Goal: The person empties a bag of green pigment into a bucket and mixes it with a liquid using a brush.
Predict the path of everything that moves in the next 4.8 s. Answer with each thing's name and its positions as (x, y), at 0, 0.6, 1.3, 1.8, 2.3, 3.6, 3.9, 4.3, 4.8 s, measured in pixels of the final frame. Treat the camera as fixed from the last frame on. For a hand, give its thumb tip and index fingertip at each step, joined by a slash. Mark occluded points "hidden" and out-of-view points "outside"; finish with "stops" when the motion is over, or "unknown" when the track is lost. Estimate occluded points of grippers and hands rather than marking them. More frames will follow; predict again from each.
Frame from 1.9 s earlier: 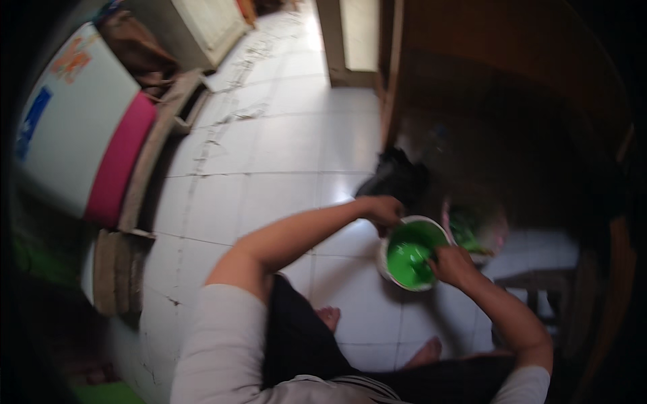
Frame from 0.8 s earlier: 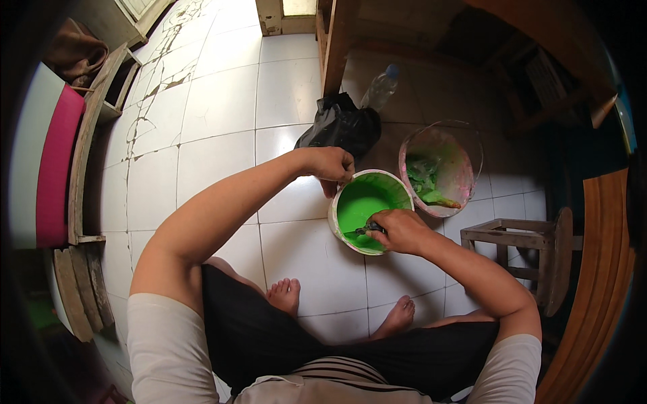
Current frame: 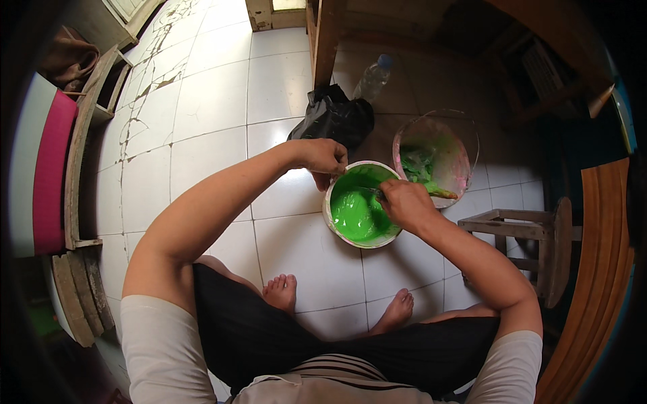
small white bucket of green paint: (365, 204) (365, 204) (364, 204) (366, 204) (366, 208) (382, 226) (380, 219) stops
putty knife with dark handle: (377, 194) (358, 210) (367, 191) (362, 223) (380, 202) (390, 210) (392, 211) (378, 221) (389, 212)
left hand: (342, 173)/(340, 174) (342, 171)/(339, 173) (341, 172)/(339, 173) (342, 172)/(340, 173) (345, 183)/(341, 176) (360, 211)/(354, 196) (353, 202)/(351, 189) (356, 204)/(356, 190) (359, 204)/(357, 190)
right hand: (383, 199)/(386, 194) (363, 216)/(369, 208) (369, 198)/(374, 190) (370, 226)/(377, 219) (391, 212)/(394, 204) (394, 221)/(397, 210) (395, 221)/(401, 218) (380, 230)/(381, 221) (394, 224)/(398, 221)

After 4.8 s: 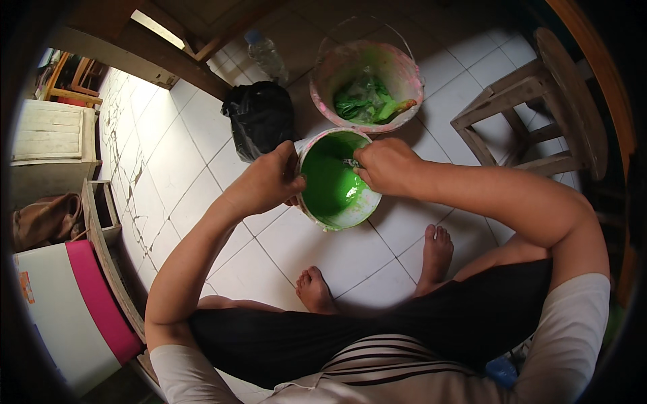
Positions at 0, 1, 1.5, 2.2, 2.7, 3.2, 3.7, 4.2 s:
putty knife with dark handle: (351, 163) (345, 156) (346, 189) (354, 157) (338, 192) (343, 149) (337, 173) (348, 184)
right hand: (363, 172)/(368, 166) (356, 163)/(357, 157) (353, 197)/(362, 191) (361, 166)/(370, 160) (339, 197)/(348, 193) (346, 158)/(358, 152) (344, 181)/(354, 176) (362, 187)/(365, 181)

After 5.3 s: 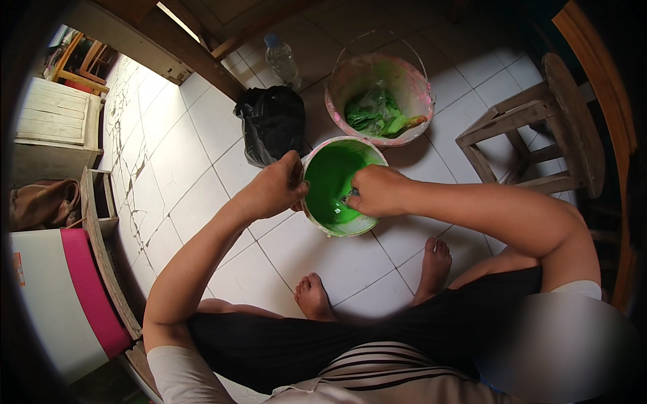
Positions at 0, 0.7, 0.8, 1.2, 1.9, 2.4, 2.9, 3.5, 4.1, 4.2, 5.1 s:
small white bucket of green paint: (345, 186) (331, 183) (328, 183) (324, 183) (326, 183) stops
putty knife with dark handle: (348, 197) (335, 195) (334, 195) (327, 194) (319, 195) (336, 171) (327, 157) (330, 159) (338, 178) (334, 180) (333, 146)
left hand: (306, 186)/(296, 176) (290, 183)/(285, 176) (287, 183)/(283, 177) (285, 180)/(280, 178) (284, 175)/(283, 177) stops
right hand: (357, 202)/(365, 196) (353, 175)/(359, 171) (357, 184)/(364, 179) (335, 193)/(343, 189) (327, 201)/(333, 193) (349, 177)/(356, 168) (334, 162)/(343, 151) (341, 164)/(346, 152) (345, 179)/(355, 168) (342, 178)/(355, 168) (360, 126)/(363, 123)

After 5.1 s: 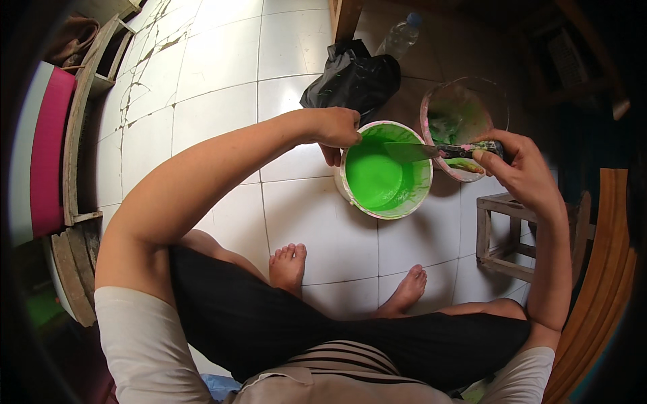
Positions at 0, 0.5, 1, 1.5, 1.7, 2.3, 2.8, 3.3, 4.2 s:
putty knife with dark handle: (441, 151) (430, 164) (425, 161) (428, 131) (413, 136) (403, 142) (400, 134) (396, 137) (393, 136)
green-stained paintbrush: (463, 165) (463, 165) (463, 165) (463, 165) (463, 165) (456, 160) (485, 145) (419, 157) (405, 162)
left hand: (356, 140)/(350, 139) (355, 140)/(350, 139) (357, 140)/(350, 139) (424, 151)/(432, 121) (423, 145)/(417, 123) (415, 132)/(398, 119) (413, 121)/(395, 109) (412, 119)/(394, 106) (409, 116)/(392, 105)
right hand: (479, 156)/(475, 153) (449, 172)/(449, 161) (427, 172)/(434, 164) (430, 140)/(443, 138) (448, 132)/(451, 133) (471, 163)/(470, 158) (511, 158)/(507, 146) (457, 168)/(448, 157) (439, 172)/(430, 164)

